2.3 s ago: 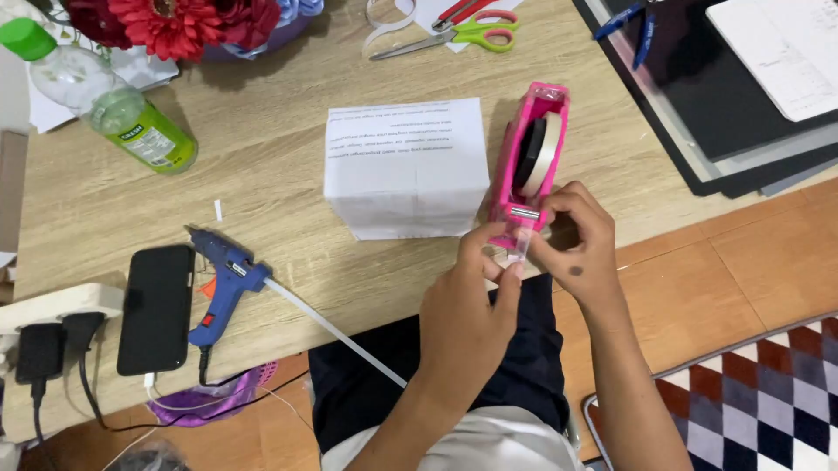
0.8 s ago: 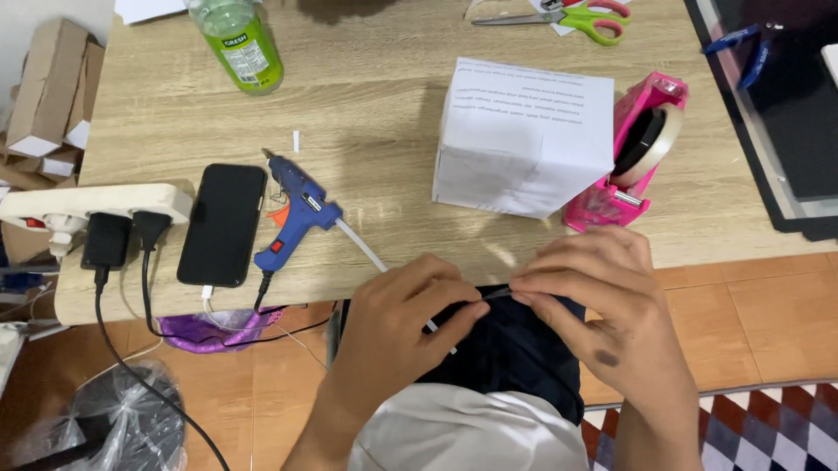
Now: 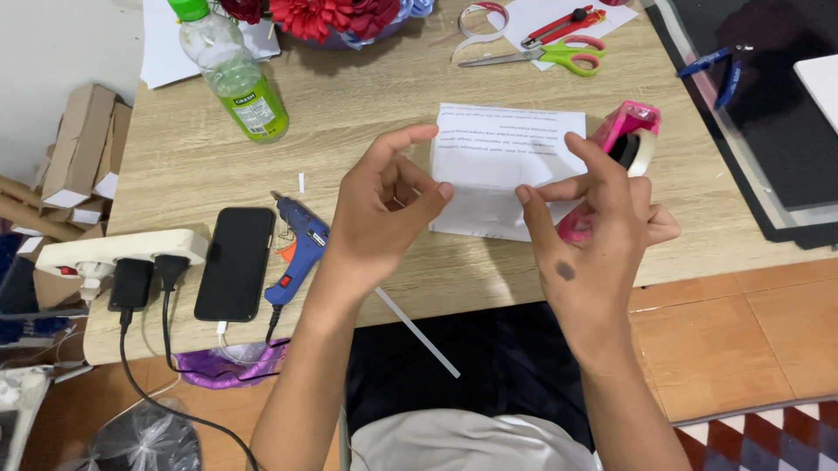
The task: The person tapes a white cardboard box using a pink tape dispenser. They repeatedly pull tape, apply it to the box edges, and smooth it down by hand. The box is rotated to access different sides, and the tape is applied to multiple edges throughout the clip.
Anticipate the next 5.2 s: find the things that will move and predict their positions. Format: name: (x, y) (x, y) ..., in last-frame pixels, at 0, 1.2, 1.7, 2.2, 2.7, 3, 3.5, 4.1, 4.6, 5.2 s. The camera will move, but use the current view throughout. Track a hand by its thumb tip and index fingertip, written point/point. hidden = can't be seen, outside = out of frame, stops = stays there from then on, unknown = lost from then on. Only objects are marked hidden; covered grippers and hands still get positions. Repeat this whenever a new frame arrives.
white paper-covered box: (505, 167) (507, 166) (508, 167) (512, 167) (495, 181) (496, 170) (473, 126) (473, 126) (473, 126) (483, 151)
pink tape dispenser: (618, 160) (618, 160) (618, 160) (618, 160) (618, 160) (618, 160) (624, 197) (595, 203) (608, 172) (608, 172)
strip of clear tape: hidden hidden hidden hidden hidden hidden hidden (554, 270) (443, 232) (451, 258)
left hand: (448, 187)/(438, 133) (448, 176)/(446, 153) (496, 178)/(441, 167) (469, 179)/(444, 170) (435, 148)/(436, 128) (536, 270)/(513, 222) (597, 237)/(600, 205) (549, 291)/(551, 236) (442, 242)/(444, 215) (401, 260)/(419, 217)
right hand: (528, 189)/(567, 139) (527, 184)/(516, 159) (532, 188)/(513, 162) (533, 183)/(516, 168) (595, 235)/(618, 182) (660, 228)/(670, 206) (578, 265)/(588, 261) (559, 256)/(583, 250) (621, 233)/(666, 212) (513, 241)/(541, 187)

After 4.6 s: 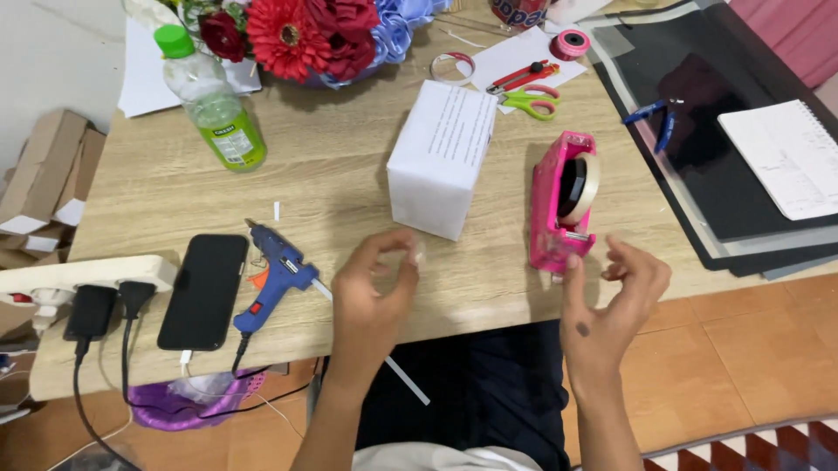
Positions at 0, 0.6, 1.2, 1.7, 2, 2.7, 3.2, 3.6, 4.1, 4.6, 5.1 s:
white paper-covered box: (440, 158) (450, 178) (414, 214) (414, 214) (414, 214) (410, 216) (407, 214) (409, 215) (408, 215) (415, 211) (429, 195)
strip of clear tape: (414, 253) (421, 276) (430, 304) (417, 273) (420, 255) (417, 247) (417, 249) (418, 250) hidden hidden hidden
left hand: (412, 263)/(414, 237) (373, 277)/(391, 237) (426, 322)/(423, 300) (415, 285)/(424, 286) (421, 271)/(429, 268) (416, 268)/(422, 265) (415, 271)/(417, 265) (418, 267)/(394, 285) (422, 268)/(395, 282) (417, 275)/(400, 276) (540, 263)/(526, 247)
right hand: (575, 254)/(611, 235) (478, 262)/(503, 211) (431, 318)/(440, 251) (417, 270)/(402, 265) (420, 242)/(416, 240) (415, 231)/(413, 225) (418, 231)/(446, 158) (421, 232)/(443, 169) (417, 230)/(440, 170) (429, 215)/(443, 171) (565, 250)/(574, 239)

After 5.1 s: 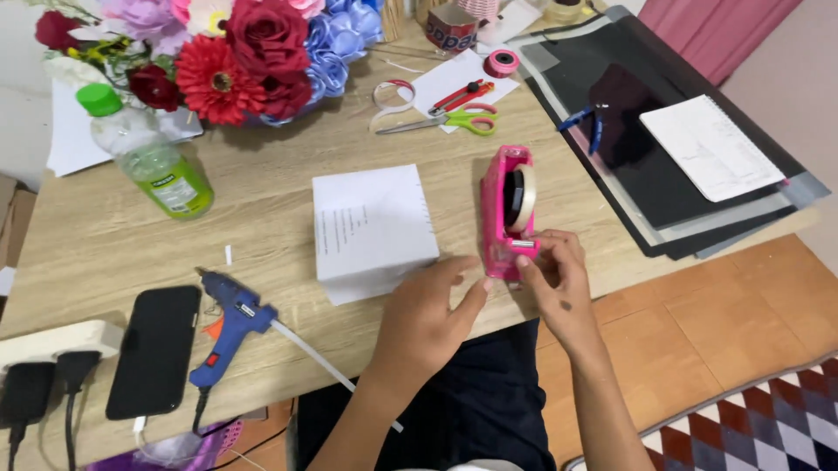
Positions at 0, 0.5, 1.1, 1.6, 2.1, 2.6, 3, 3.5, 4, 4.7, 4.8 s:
white paper-covered box: (375, 232) (375, 232) (375, 232) (377, 220) (407, 275) (391, 278) (391, 278) (399, 275) stops
pink tape dispenser: (509, 213) (521, 235) (517, 229) (520, 215) stops
strip of clear tape: hidden hidden hidden (320, 293) (358, 342) (381, 298) (394, 303) (395, 306) (396, 294) (400, 293) hidden
left hand: (488, 279)/(476, 263) (525, 246)/(511, 222) (447, 290)/(447, 308) (344, 324)/(303, 282) (372, 364)/(366, 314) (392, 366)/(383, 309) (381, 358)/(372, 336) (387, 354)/(370, 340) (395, 320)/(417, 341) (403, 322)/(398, 365) (401, 326)/(396, 373)
right hand: (516, 260)/(523, 248) (494, 292)/(510, 286) (516, 275)/(527, 266) (433, 245)/(450, 203) (445, 258)/(454, 201) (384, 285)/(389, 293) (397, 273)/(398, 279) (398, 283)/(402, 280) (396, 267)/(405, 227) stops

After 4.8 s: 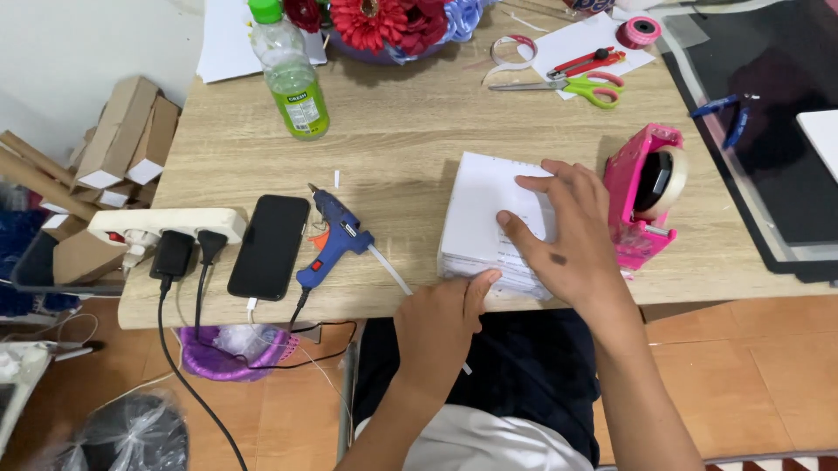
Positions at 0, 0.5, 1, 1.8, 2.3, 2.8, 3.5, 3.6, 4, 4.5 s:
white paper-covered box: (501, 224) (502, 224) (502, 222) (527, 220) (487, 199) stops
pink tape dispenser: (643, 196) (643, 196) (643, 196) (643, 196) (643, 196) (655, 211) (639, 218) (633, 216) (624, 218) (630, 214)
left hand: (494, 276)/(475, 320) (490, 269)/(455, 303) (476, 283)/(440, 290) (483, 276)/(464, 254) (454, 258)/(441, 232) (655, 281)/(667, 229) (638, 268)/(645, 236) (622, 285)/(628, 265) (557, 279)/(548, 308) (521, 306)/(515, 314)
right hand: (506, 217)/(520, 185) (505, 217)/(521, 185) (518, 215)/(525, 185) (545, 258)/(559, 188) (535, 265)/(549, 225) (633, 260)/(641, 258) (615, 268)/(625, 260) (616, 268)/(626, 261) (624, 267)/(631, 254) (525, 315)/(529, 292)

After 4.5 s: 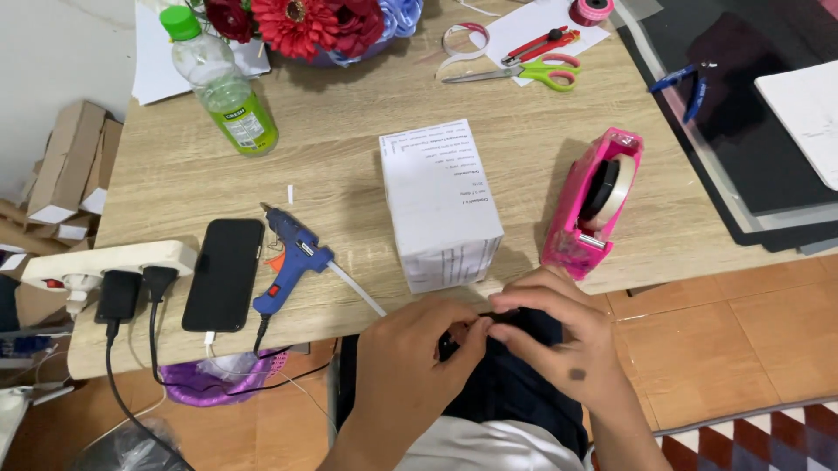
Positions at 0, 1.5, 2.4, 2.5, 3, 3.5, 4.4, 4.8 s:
white paper-covered box: (440, 205) (440, 205) (441, 200) (443, 200) (450, 200) (434, 196) (436, 205) (420, 203)
strip of clear tape: (487, 315) (480, 267) (477, 262) (478, 263) hidden hidden hidden hidden
left hand: (482, 318)/(477, 327) (455, 274)/(432, 279) (452, 263)/(426, 277) (452, 264)/(428, 278) (463, 279)/(439, 297) (448, 265)/(418, 296) (420, 287)/(410, 236) (457, 310)/(426, 257)
right hand: (490, 325)/(491, 301) (506, 255)/(505, 253) (501, 254)/(506, 251) (501, 262)/(500, 252) (432, 281)/(509, 218) (425, 276)/(509, 216) (419, 298)/(494, 219) (454, 283)/(466, 229)

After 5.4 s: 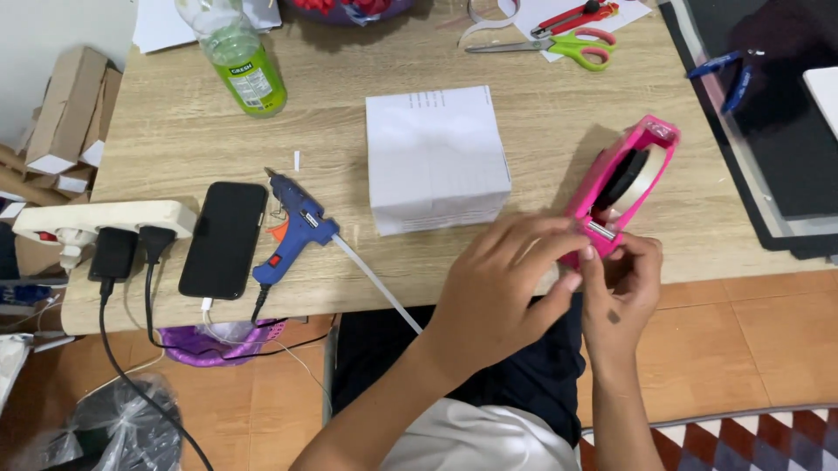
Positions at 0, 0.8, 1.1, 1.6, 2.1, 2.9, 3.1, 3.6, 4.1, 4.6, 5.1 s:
pink tape dispenser: (619, 190) (613, 212) (601, 211) (589, 203) (586, 205) (591, 194) (590, 194) (604, 175) stops
strip of clear tape: hidden hidden hidden hidden hidden (546, 269) (541, 269) (476, 267) (465, 245) (452, 240) (459, 246)
left hand: (571, 271)/(586, 242) (585, 264)/(597, 245) (532, 277)/(541, 257) (515, 293)/(517, 265) (485, 278)/(496, 263) (538, 287)/(545, 272) (531, 288)/(533, 277) (469, 264)/(467, 268) (465, 252)/(471, 258) (447, 258)/(453, 264) (458, 276)/(464, 269)
right hand: (592, 246)/(608, 237) (569, 267)/(580, 275) (558, 265)/(581, 264) (557, 258)/(582, 255) (553, 256)/(578, 252) (546, 249)/(570, 245) (547, 249)/(570, 246) (572, 228)/(618, 211) (453, 253)/(459, 218) (526, 214)/(471, 207) (490, 212)/(454, 235)

